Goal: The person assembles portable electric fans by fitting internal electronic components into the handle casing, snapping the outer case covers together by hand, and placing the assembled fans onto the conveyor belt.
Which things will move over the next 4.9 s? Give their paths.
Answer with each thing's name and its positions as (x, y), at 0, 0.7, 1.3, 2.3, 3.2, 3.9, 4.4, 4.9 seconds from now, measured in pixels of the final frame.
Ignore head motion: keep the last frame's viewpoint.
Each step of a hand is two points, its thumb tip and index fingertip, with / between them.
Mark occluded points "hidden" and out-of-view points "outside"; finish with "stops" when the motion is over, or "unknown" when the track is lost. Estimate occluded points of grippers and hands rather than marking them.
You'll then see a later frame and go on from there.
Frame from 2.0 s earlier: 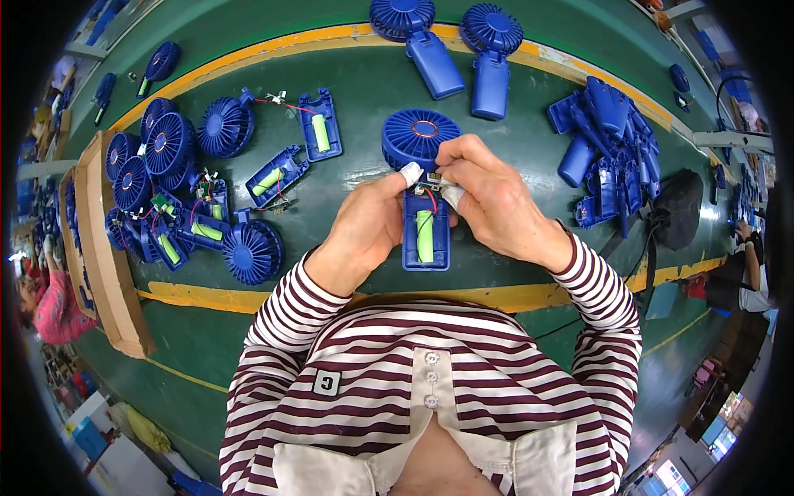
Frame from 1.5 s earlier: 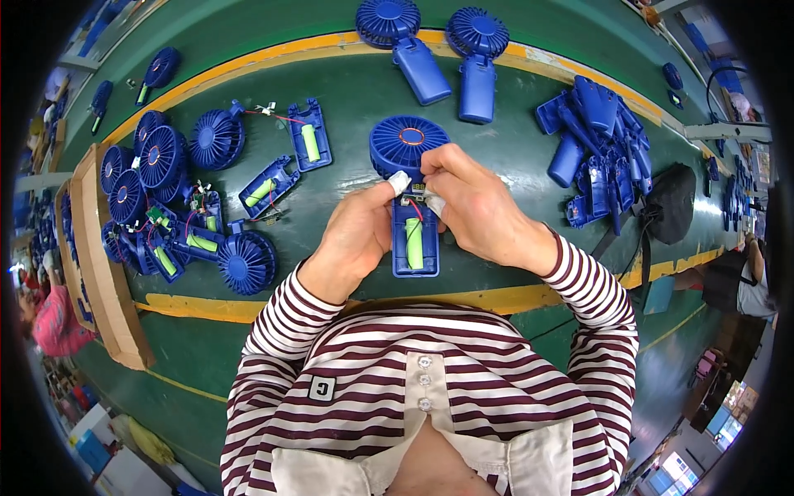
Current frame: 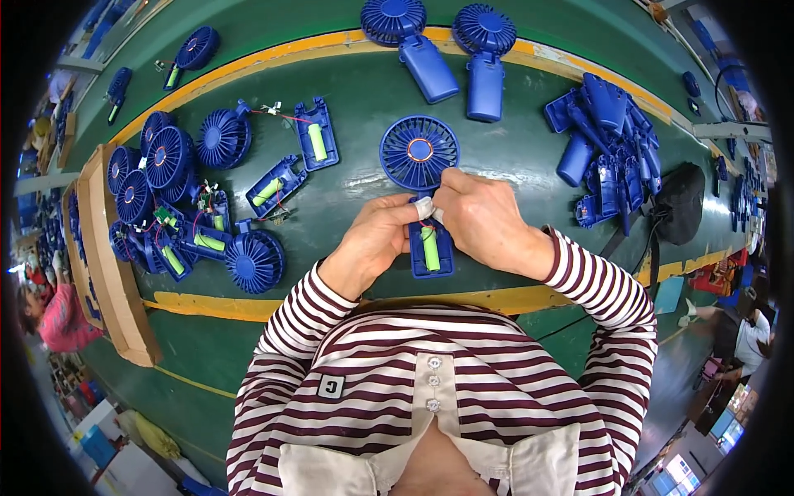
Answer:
blue fan with open handle: (423, 188) (407, 168) (412, 165) (432, 181) (417, 197) (417, 200) (411, 189) (491, 62)
blue handle cover: (605, 102) (605, 102) (605, 102) (605, 102) (600, 96) (489, 225) (496, 205) (535, 179)
left hand: (421, 203)/(431, 201) (409, 190)/(418, 172) (410, 184)/(420, 172) (401, 203)/(412, 192) (419, 210)/(432, 208) (427, 213)/(437, 208) (419, 206)/(431, 200) (443, 101)/(459, 94)
right hand: (452, 214)/(449, 209) (423, 209)/(428, 168) (452, 218)/(466, 161) (428, 256)/(408, 230) (598, 119)/(611, 110) (494, 258)/(515, 211) (493, 231)/(517, 193) (432, 234)/(430, 214)

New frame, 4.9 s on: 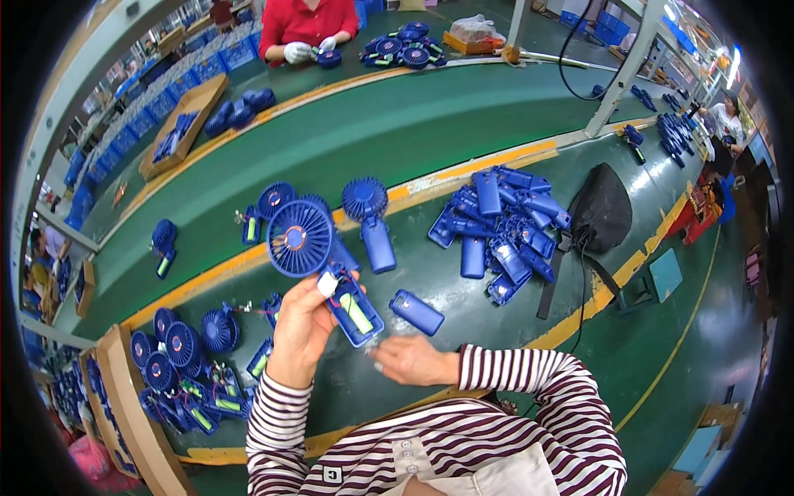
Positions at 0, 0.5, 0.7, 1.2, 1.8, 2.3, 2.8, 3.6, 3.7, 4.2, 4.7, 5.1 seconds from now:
blue fan with open handle: (320, 263) (456, 107) (484, 89) (465, 102) stops
round blue fan head: (278, 201) (278, 201) (278, 201) (278, 201) (278, 201) (278, 201) (265, 212) (390, 290) (402, 275) (391, 283) (365, 309) (360, 312)
blue handle casing with battery: (252, 227) (252, 227) (252, 227) (252, 227) (252, 227) (316, 199) (271, 229) (367, 374) stops
left hand: (331, 280)/(344, 268) (452, 112)/(454, 116) (472, 99)/(462, 111) (425, 244)/(428, 249) (279, 234)/(277, 234) (307, 188)/(292, 188) (262, 209)/(262, 206) (364, 356)/(362, 333) (367, 358)/(366, 334) (331, 342)/(372, 345) (372, 360)/(374, 346) (363, 351)/(371, 345)
right hand: (383, 363)/(374, 350) (366, 370)/(364, 362) (369, 374)/(365, 364) (380, 357)/(371, 350) (384, 330)/(377, 325) (391, 332)/(382, 325) (387, 317)/(381, 312) (403, 291)/(392, 276) (406, 282)/(402, 261) (397, 289)/(393, 261) (365, 314)/(361, 282) (361, 315)/(352, 289)

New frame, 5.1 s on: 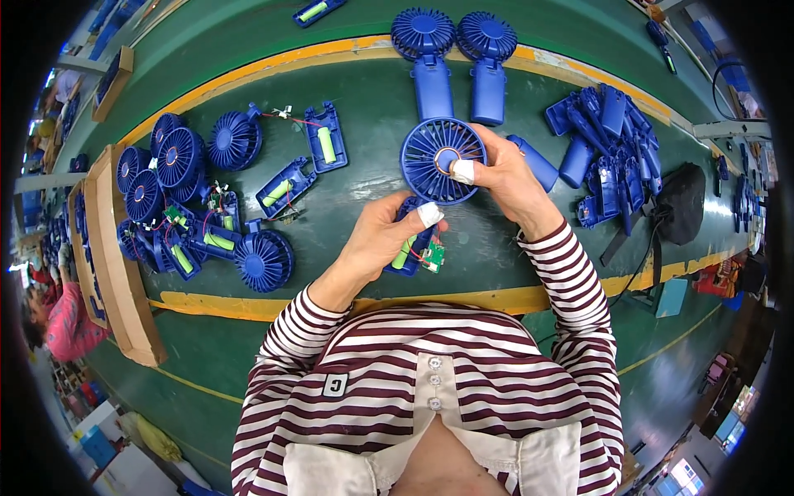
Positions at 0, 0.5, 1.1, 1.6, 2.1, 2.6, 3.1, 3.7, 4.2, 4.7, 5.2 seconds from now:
round blue fan head: (444, 161) (387, 121) (417, 147) (414, 144) (401, 135) (395, 143) (387, 145) stops
blue handle casing with battery: (409, 242) (395, 213) (392, 245) (393, 241) (404, 226) (402, 232) (393, 229) stops
left hand: (433, 212)/(441, 207) (389, 163)/(405, 174) (409, 195)/(421, 200) (407, 197)/(423, 199) (402, 186)/(421, 181) (391, 185)/(407, 186) (385, 174)/(416, 174) (388, 176)/(417, 180) (389, 178)/(418, 179) (388, 178)/(417, 180) (388, 180)/(411, 181)
right hand: (454, 166)/(446, 129) (455, 198)/(465, 169) (419, 209)/(408, 194) (420, 210)/(413, 197) (433, 229)/(429, 221) (436, 214)/(428, 202) (438, 188)/(423, 182) (438, 191)/(426, 184) (432, 190)/(424, 185) (434, 190)/(425, 185) (440, 203)/(427, 189)

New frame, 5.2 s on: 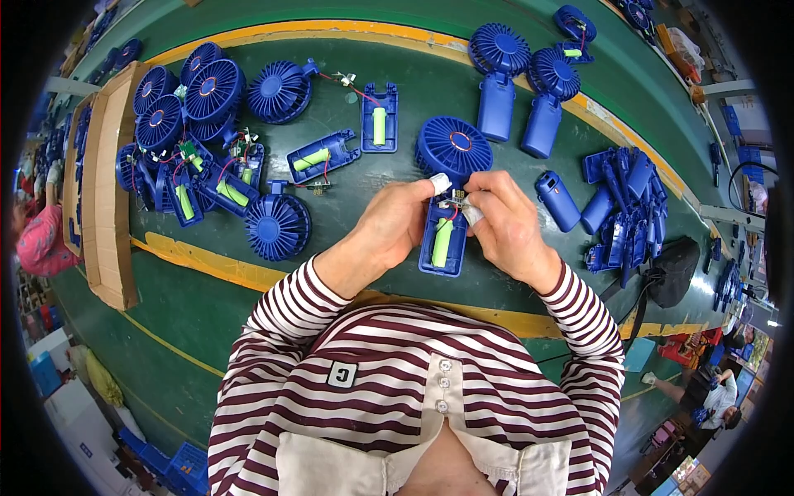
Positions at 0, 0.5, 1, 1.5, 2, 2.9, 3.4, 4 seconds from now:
round blue fan head: (454, 149) (454, 153) (451, 162) (452, 159) (462, 165) (432, 148) (430, 149) (439, 152)
blue handle casing with battery: (444, 236) (446, 242) (438, 249) (435, 243) (442, 244) (429, 201) (418, 224) (436, 233)
left hand: (435, 180)/(455, 186) (437, 189)/(452, 196) (437, 217)/(447, 212) (434, 209)/(446, 208) (439, 201)/(454, 205) (430, 200)/(441, 198) (425, 199)/(435, 196) (438, 197)/(446, 200)
right hand: (478, 216)/(474, 199) (472, 226)/(467, 212) (457, 244)/(459, 227) (457, 227)/(463, 218) (468, 228)/(472, 217) unknown

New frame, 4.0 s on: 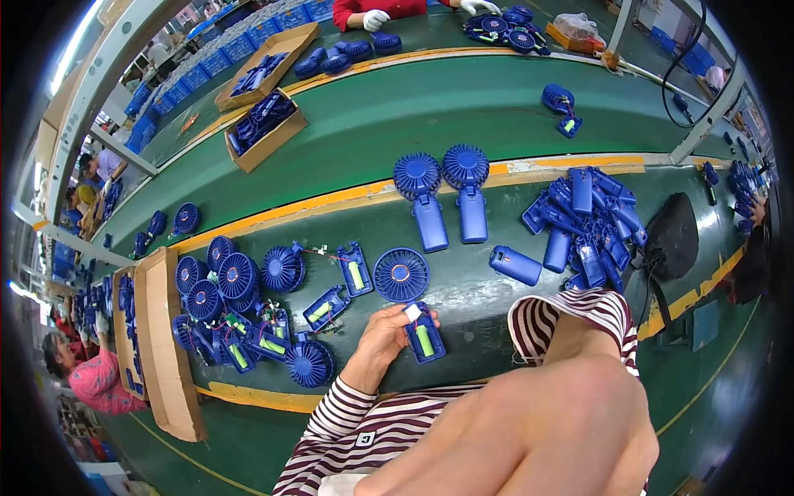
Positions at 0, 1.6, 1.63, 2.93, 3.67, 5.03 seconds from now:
round blue fan head: (401, 275) (409, 271) (411, 270) (393, 267) (402, 269) (420, 278)
blue fan with loose wired handle: (560, 103) (556, 103) (547, 101) (305, 249) stops
left hand: (413, 307)/(423, 306) (419, 309)/(429, 305) (423, 308)/(432, 305) (416, 299)/(424, 292) (424, 305)/(430, 295) (430, 318)/(437, 316)
right hand: outside (558, 72)/(551, 73) (551, 66)/(540, 66) (431, 336)/(445, 304) (431, 313)/(436, 294) (460, 346)/(444, 338)

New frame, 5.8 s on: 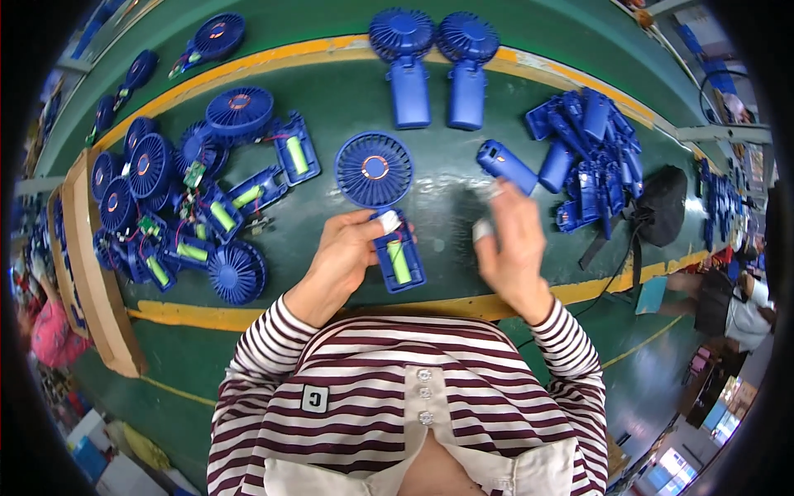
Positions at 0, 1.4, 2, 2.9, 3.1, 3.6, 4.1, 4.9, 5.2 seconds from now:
blue handle cover: (506, 166) (465, 187) (452, 183) (430, 249) (404, 251) stops
left hand: (392, 216)/(401, 217) (395, 224)/(405, 224) (391, 227)/(401, 227) (372, 202)/(403, 212) (371, 198)/(402, 210) (404, 234)/(414, 217) (402, 216)/(413, 215) (401, 217)/(412, 216) (396, 215)/(408, 213)
right hand: (491, 225)/(494, 192) (479, 212)/(492, 179) (454, 212)/(460, 176) (437, 267)/(454, 218) (419, 274)/(428, 224) (409, 266)/(423, 222) (407, 267)/(419, 221) (405, 272)/(418, 225) (401, 271)/(418, 222)

